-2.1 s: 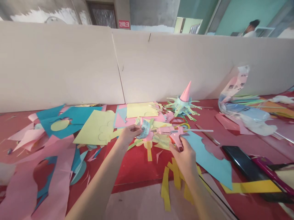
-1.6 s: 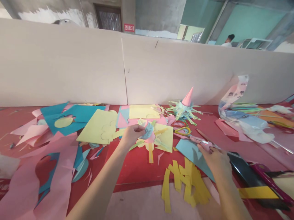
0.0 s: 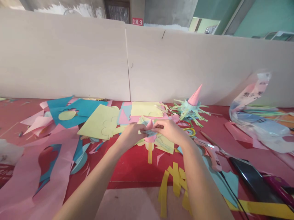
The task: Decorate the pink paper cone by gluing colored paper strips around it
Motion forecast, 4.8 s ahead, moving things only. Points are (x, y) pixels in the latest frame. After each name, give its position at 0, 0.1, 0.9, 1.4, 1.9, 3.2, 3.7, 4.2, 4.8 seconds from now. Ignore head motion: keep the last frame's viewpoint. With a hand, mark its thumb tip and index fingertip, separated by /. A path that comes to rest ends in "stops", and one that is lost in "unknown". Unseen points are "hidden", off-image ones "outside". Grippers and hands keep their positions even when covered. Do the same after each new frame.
pink paper cone with flower base and strips: (150, 130) (150, 130) (150, 130) (150, 130) (150, 130) (150, 131) (150, 145) (152, 159) (149, 159)
light blue paper ring: (150, 133) (149, 133) (149, 134) (150, 133) (150, 134) (150, 139) (150, 158) (151, 174) (149, 175)
left hand: (148, 134)/(148, 135) (148, 134)/(148, 135) (146, 130)/(147, 134) (149, 133)/(149, 135) (147, 134)/(147, 136) (140, 121)/(143, 124) (135, 132)/(139, 132) (137, 145)/(143, 143) (123, 139)/(129, 137)
right hand: (153, 129)/(153, 132) (152, 129)/(153, 131) (151, 131)/(151, 132) (151, 134)/(152, 134) (152, 136)/(156, 138) (148, 119)/(150, 121) (148, 133)/(148, 135) (155, 146)/(151, 151) (150, 147)/(146, 153)

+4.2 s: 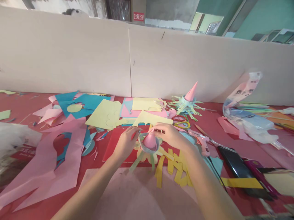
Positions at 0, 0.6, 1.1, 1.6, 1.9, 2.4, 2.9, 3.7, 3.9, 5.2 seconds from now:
pale yellow paper sheet with cut edge: (153, 120) (153, 120) (153, 120) (144, 116) (151, 100) (144, 107) stops
left hand: (138, 132)/(143, 131) (127, 127)/(131, 126) (136, 140)/(142, 132) (136, 142)/(142, 133) (135, 144)/(143, 133) (135, 137)/(139, 132) (139, 141)/(143, 138) (140, 142)/(144, 139) (140, 143)/(145, 139) (140, 140)/(140, 144)
right hand: (153, 132)/(150, 136) (149, 132)/(145, 137) (172, 130)/(172, 130) (162, 123)/(161, 121) (169, 109)/(168, 108) (165, 127)/(162, 126) (158, 140)/(156, 140) (157, 140)/(154, 139) (156, 141)/(154, 139) (157, 141)/(160, 146)

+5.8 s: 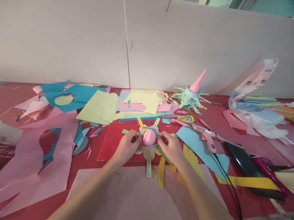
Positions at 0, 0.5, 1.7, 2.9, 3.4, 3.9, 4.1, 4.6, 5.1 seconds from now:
pink hot glue gun: (208, 136) (208, 136) (208, 136) (208, 136) (208, 135) (220, 129) (192, 137) (180, 146) (177, 146)
light blue paper ring: (149, 147) (147, 148) (146, 144) (147, 143) (147, 143) (147, 143) (147, 143) (151, 141) (152, 141)
left hand: (140, 138)/(138, 142) (132, 130)/(133, 136) (133, 128)/(132, 134) (133, 129)/(132, 136) (139, 134)/(139, 125) (134, 132)/(138, 129) (138, 135)/(140, 135) (145, 142)/(143, 144) (145, 143)/(144, 146)
right hand: (157, 138)/(159, 143) (156, 138)/(159, 144) (156, 141)/(158, 146) (176, 130)/(177, 135) (202, 135)/(206, 141) (218, 134)/(222, 135) (190, 144)/(198, 144) (175, 155)/(185, 150) (173, 155)/(183, 151)

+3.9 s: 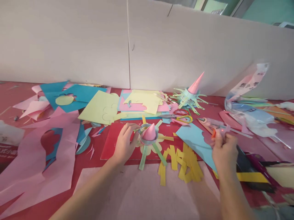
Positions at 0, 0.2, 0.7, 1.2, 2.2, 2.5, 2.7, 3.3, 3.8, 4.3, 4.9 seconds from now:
pink hot glue gun: (218, 128) (191, 136) (180, 145) (177, 145) (178, 145) (178, 144) (177, 144) (178, 144) (178, 144) (178, 144) (180, 143)
light blue paper ring: (149, 142) (149, 142) (152, 140) (153, 140) (155, 138) stops
left hand: (137, 132)/(140, 129) (141, 134)/(143, 135) (147, 141)/(146, 142) (148, 142)/(146, 145) (152, 142)/(152, 144) stops
right hand: (216, 133)/(219, 134) (190, 142)/(197, 142) (176, 153)/(185, 148) (174, 153)/(183, 149) (175, 153)/(183, 150) (174, 151)/(182, 150) (173, 151)/(180, 150) (174, 151)/(182, 149) (175, 152)/(181, 149) (177, 151)/(182, 148) (174, 149)/(184, 150)

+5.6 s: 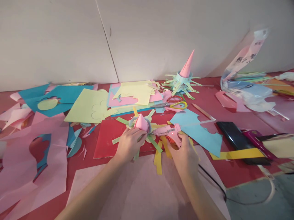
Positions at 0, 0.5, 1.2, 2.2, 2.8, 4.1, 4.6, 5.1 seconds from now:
pink hot glue gun: (171, 132) (175, 132) (186, 130) (176, 132) (169, 133) (152, 155) (145, 153) (144, 152)
left hand: (145, 134)/(145, 136) (145, 134)/(145, 134) (140, 111)/(141, 111) (139, 131)/(141, 132) (138, 132)/(139, 134) (138, 133)/(141, 134) (139, 135)/(141, 136) (137, 133)/(140, 135)
right hand: (166, 138)/(176, 136) (170, 139)/(181, 136) (178, 139)/(190, 136) (171, 140)/(181, 136) (165, 141)/(175, 137) (156, 156)/(154, 143) (152, 158)/(145, 140) (152, 157)/(144, 140)

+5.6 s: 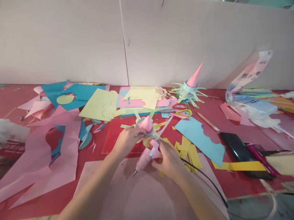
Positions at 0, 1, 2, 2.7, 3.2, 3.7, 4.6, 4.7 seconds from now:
pink hot glue gun: (149, 153) (175, 142) (170, 138) (172, 138) (173, 138) (174, 139) (182, 138) (184, 137)
left hand: (142, 133)/(145, 135) (145, 136)/(147, 136) (144, 134)/(147, 136) (145, 134)/(147, 136) (146, 135)/(148, 137) (146, 135)/(149, 137) (144, 119)/(142, 116) (147, 118)/(146, 116)
right hand: (156, 158)/(150, 141) (171, 148)/(181, 144) (166, 145)/(175, 145) (170, 145)/(177, 146) (169, 145)/(178, 146) (170, 146)/(179, 145) (176, 145)/(187, 144) (178, 145)/(188, 144)

